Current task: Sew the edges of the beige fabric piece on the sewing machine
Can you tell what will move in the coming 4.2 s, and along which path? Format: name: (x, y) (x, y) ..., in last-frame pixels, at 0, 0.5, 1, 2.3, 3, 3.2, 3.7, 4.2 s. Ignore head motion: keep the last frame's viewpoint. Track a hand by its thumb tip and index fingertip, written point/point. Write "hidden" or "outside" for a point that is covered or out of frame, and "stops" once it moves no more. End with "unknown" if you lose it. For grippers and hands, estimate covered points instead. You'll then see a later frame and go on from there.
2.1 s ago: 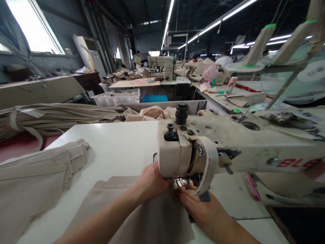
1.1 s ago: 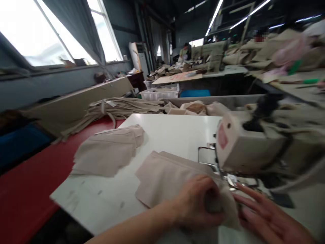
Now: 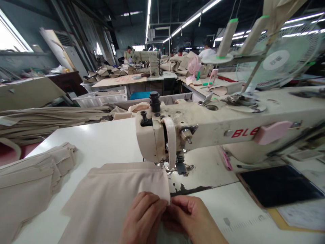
beige fabric piece: (118, 202) (118, 202) (116, 203) (111, 198) (132, 207) (130, 206) (133, 200) (138, 206)
left hand: (163, 212)/(169, 207) (166, 216)/(171, 210) (164, 216)/(170, 210) (145, 167)/(146, 165) (157, 214)/(158, 185) (157, 220)/(164, 182) (164, 220)/(168, 178) (161, 177)/(164, 180)
right hand: (162, 207)/(161, 213) (166, 208)/(162, 219) (175, 211)/(168, 200) (179, 184)/(167, 174) (163, 208)/(160, 190) (162, 190)/(160, 184) (167, 178)/(162, 183) (163, 183)/(162, 181)

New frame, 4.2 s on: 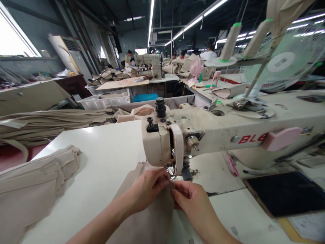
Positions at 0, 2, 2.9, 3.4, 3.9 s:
beige fabric piece: (142, 211) (140, 174) (127, 200) (125, 196) (126, 194)
left hand: (165, 182)/(168, 185) (153, 192)/(167, 192) (149, 207)/(159, 191) (166, 184)/(172, 184) (170, 182)/(172, 183)

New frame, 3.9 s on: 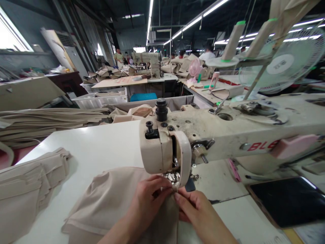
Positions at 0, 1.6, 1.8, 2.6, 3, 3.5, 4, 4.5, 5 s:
beige fabric piece: (122, 205) (119, 207) (120, 205) (117, 197) (117, 200) (119, 190) (119, 183) (121, 182) (119, 184)
left hand: (170, 189)/(172, 191) (159, 183)/(160, 187) (163, 179)/(163, 181) (166, 194)/(159, 186) (162, 201)/(169, 202) unknown
right hand: (171, 197)/(169, 202) (176, 206)/(162, 188) (175, 205)/(162, 187) (179, 207)/(165, 200) (180, 217)/(164, 205) (182, 206)/(166, 201) (183, 203)/(167, 193) (184, 206)/(167, 192) (188, 205)/(169, 188)

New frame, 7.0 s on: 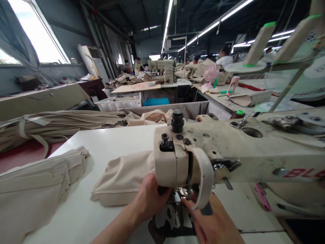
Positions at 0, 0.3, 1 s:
beige fabric piece: (131, 178) (127, 184) (126, 182)
left hand: (169, 186)/(174, 187) (157, 173)/(163, 169) (154, 167)/(159, 168)
right hand: (200, 211)/(183, 201) (203, 212)/(185, 204) (210, 223)/(188, 208)

